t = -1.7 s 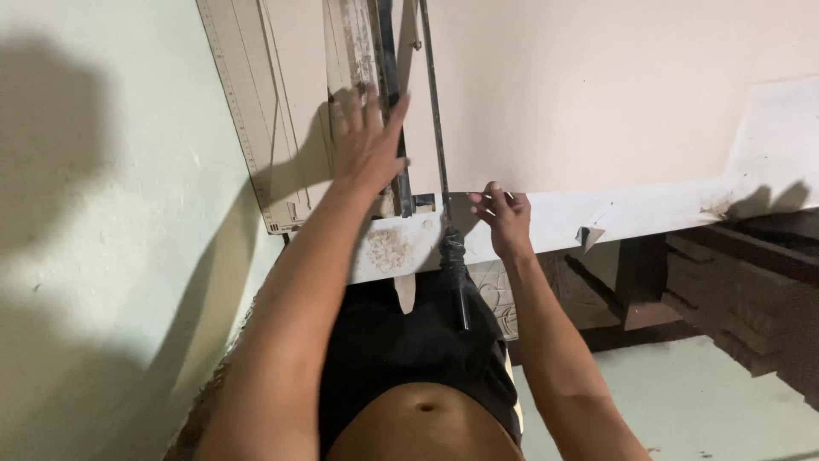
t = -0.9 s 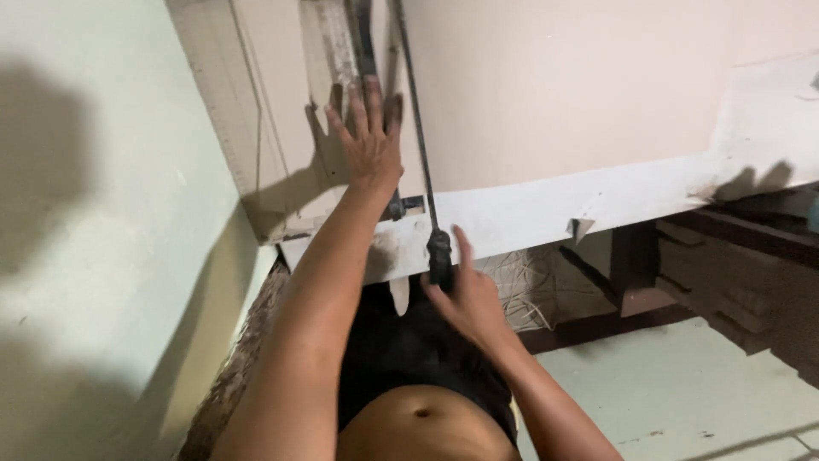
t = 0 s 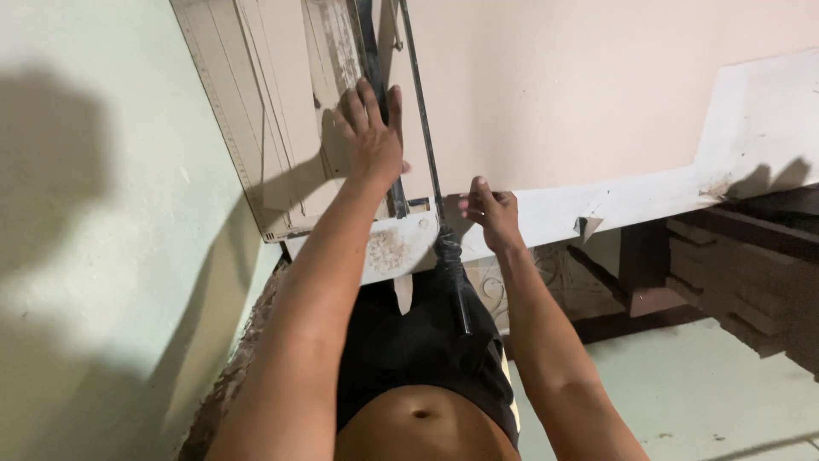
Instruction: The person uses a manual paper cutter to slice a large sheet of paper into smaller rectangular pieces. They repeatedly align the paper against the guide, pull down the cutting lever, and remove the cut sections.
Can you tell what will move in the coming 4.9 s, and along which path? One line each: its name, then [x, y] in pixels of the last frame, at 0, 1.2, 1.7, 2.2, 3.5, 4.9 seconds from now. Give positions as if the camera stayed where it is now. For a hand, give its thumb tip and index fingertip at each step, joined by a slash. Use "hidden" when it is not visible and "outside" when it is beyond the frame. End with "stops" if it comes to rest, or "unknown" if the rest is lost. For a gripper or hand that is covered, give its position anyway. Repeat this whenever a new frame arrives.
beige cardboard sheet: [550, 83] [567, 80] [575, 96] [647, 86] [563, 89] [543, 63]
left hand: [411, 170]/[394, 84] [323, 174]/[339, 175] [388, 143]/[383, 99] [358, 153]/[351, 125] [372, 172]/[369, 150] [381, 150]/[399, 76]
right hand: [478, 180]/[465, 194] [515, 185]/[517, 195] [540, 209]/[552, 210] outside [520, 186]/[524, 189] [424, 278]/[461, 222]

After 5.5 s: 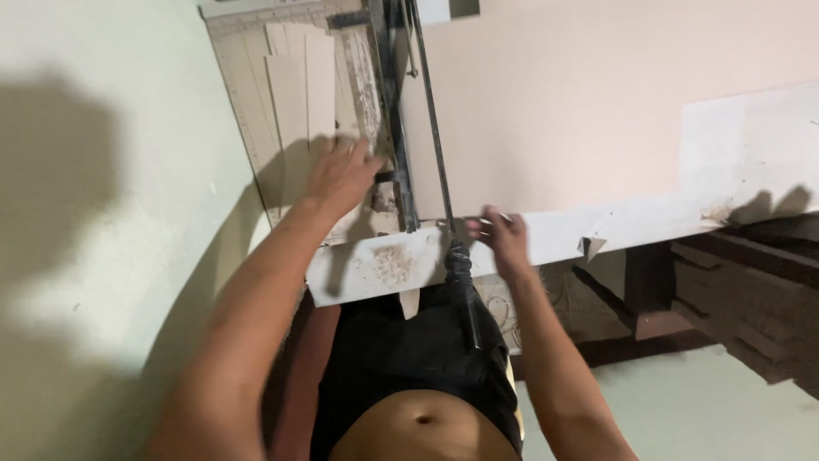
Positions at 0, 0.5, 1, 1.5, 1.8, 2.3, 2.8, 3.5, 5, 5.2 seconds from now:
beige cardboard sheet: [544, 113] [539, 108] [547, 105] [545, 117] [528, 102] [532, 101] [538, 101] [521, 106] [510, 113] [502, 107]
left hand: [372, 180]/[370, 167] [413, 187]/[408, 107] [412, 179]/[419, 122] [384, 171]/[378, 156] [420, 178]/[410, 111] [410, 178]/[406, 112] [414, 194]/[406, 199] [415, 183]/[408, 113] stops
right hand: [489, 208]/[495, 217] [477, 227]/[486, 205] [438, 293]/[476, 246] [494, 206]/[498, 217] [473, 190]/[469, 201] [440, 281]/[455, 236] [507, 212]/[525, 206] [477, 199]/[474, 218] [491, 190]/[477, 207] [441, 279]/[485, 219]

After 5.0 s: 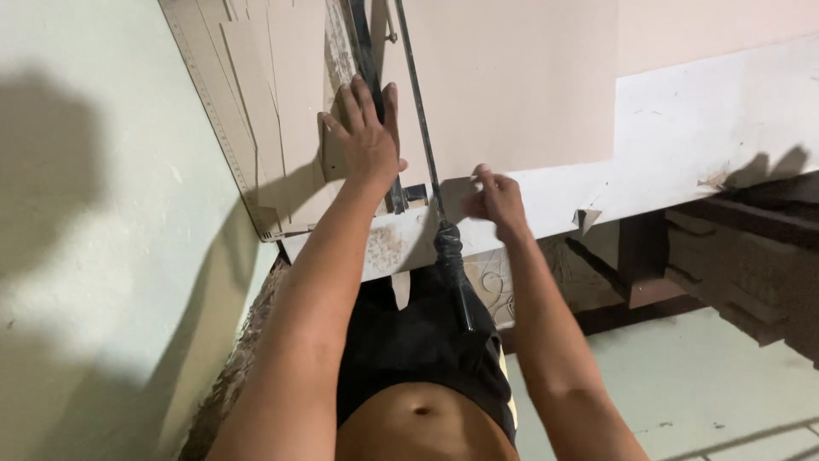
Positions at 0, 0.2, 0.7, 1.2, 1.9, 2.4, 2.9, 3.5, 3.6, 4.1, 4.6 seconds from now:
beige cardboard sheet: [499, 79] [491, 73] [505, 66] [484, 92] [483, 76] [494, 70] [481, 98] [465, 69] [466, 68] [479, 66] [478, 68]
left hand: [405, 166]/[391, 83] [403, 166]/[390, 82] [420, 135]/[411, 97] [375, 173]/[371, 145] [390, 162]/[388, 83] [410, 182]/[402, 187] [373, 199]/[369, 215] [402, 159]/[387, 70] [396, 158]/[387, 70] [398, 159]/[391, 84] [403, 169]/[399, 133]
right hand: [481, 165]/[468, 184] [432, 264]/[476, 197] [455, 280]/[465, 238] [473, 188]/[476, 189] [426, 250]/[444, 209] [483, 194]/[487, 193] [493, 187]/[495, 201] [455, 175]/[454, 201] [468, 182]/[464, 185] [433, 271]/[456, 225] [452, 295]/[489, 228]

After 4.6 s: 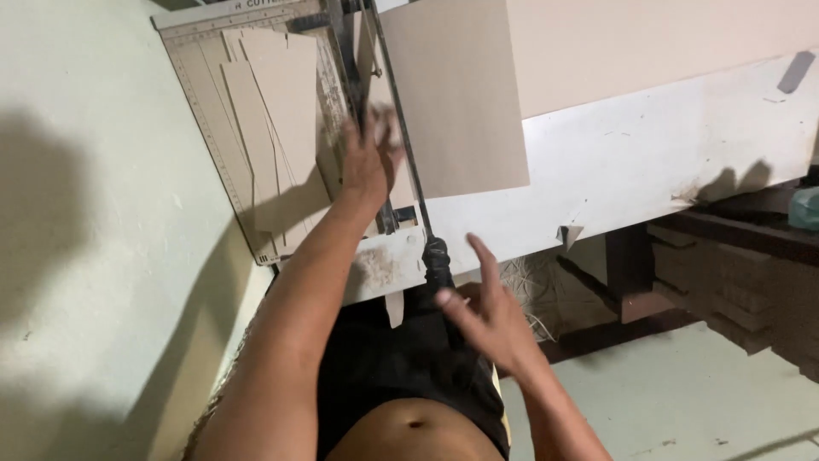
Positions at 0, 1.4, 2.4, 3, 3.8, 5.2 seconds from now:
beige cardboard sheet: [458, 96] [433, 94] [427, 105] [432, 102] [414, 105] [418, 109]
left hand: [393, 189]/[388, 156] [384, 178]/[373, 111] [386, 180]/[375, 111] [392, 156]/[397, 121] [396, 179]/[383, 119] [346, 220]/[357, 211]
right hand: [439, 300]/[473, 239] [413, 273]/[436, 240] [449, 199]/[446, 220] [427, 285]/[452, 242] [459, 193]/[461, 163] [427, 182]/[458, 165]

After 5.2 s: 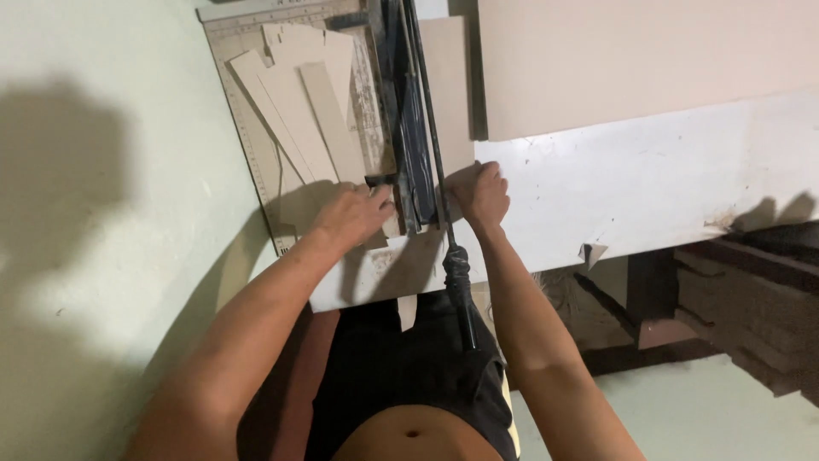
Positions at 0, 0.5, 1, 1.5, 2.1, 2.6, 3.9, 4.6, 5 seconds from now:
beige cardboard sheet: [448, 115] [430, 128] [431, 111] [441, 110] [437, 108] [422, 112] [412, 104] [414, 116] [381, 140]
left hand: [367, 221]/[379, 213] [384, 179]/[392, 150] [409, 154]/[402, 109] [414, 176]/[418, 115] [353, 197]/[361, 197] [390, 164]/[386, 149] [410, 178]/[402, 112] [408, 174]/[408, 115] [406, 212]/[402, 227]
right hand: [451, 189]/[483, 174] [449, 202]/[462, 172] [471, 195]/[475, 172] [430, 291]/[467, 246] [458, 193]/[466, 176] [429, 191]/[440, 167] [436, 175]/[437, 168] [435, 299]/[477, 242] [451, 186]/[447, 186]

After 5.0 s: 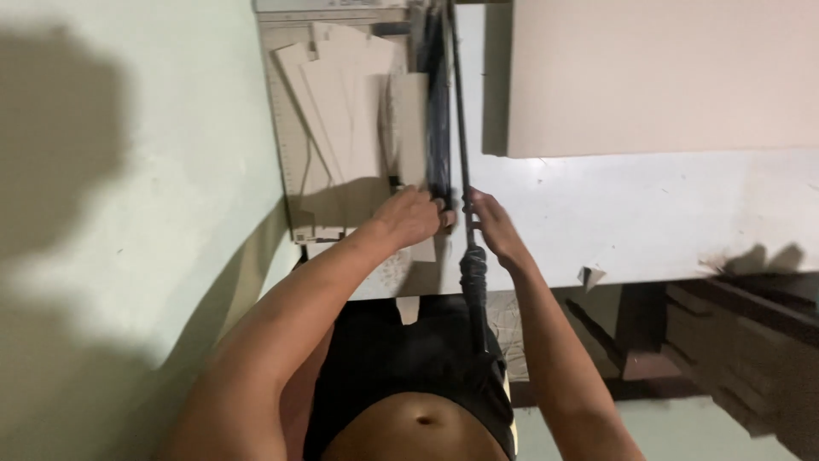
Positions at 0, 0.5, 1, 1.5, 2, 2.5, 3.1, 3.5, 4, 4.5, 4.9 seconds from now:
bunch of beige cardboard strips: [346, 122] [339, 127] [341, 118] [340, 122] [337, 110] [337, 117] [336, 101] [341, 120] [344, 112] stops
large beige cardboard sheet: [665, 77] [665, 77] [665, 77] [665, 77] [665, 77] [665, 77] [665, 77] [665, 77] [795, 64] outside outside
left hand: [425, 212]/[420, 225] [371, 182]/[348, 137] [350, 136]/[319, 99] [358, 131]/[318, 109] [370, 102]/[300, 77] [357, 197]/[321, 169] [356, 98]/[314, 81] [357, 107]/[312, 92] [413, 86]/[416, 43] [552, 125]/[524, 114] [565, 101]/[557, 117]
right hand: [475, 190]/[468, 191] [474, 198]/[483, 191] [488, 204]/[521, 192] [487, 204]/[520, 193] [490, 203]/[521, 193] [488, 203]/[521, 193] [486, 211]/[519, 196] [484, 217]/[518, 198] [602, 128]/[592, 134] [617, 115]/[605, 144] [669, 129]/[637, 145]

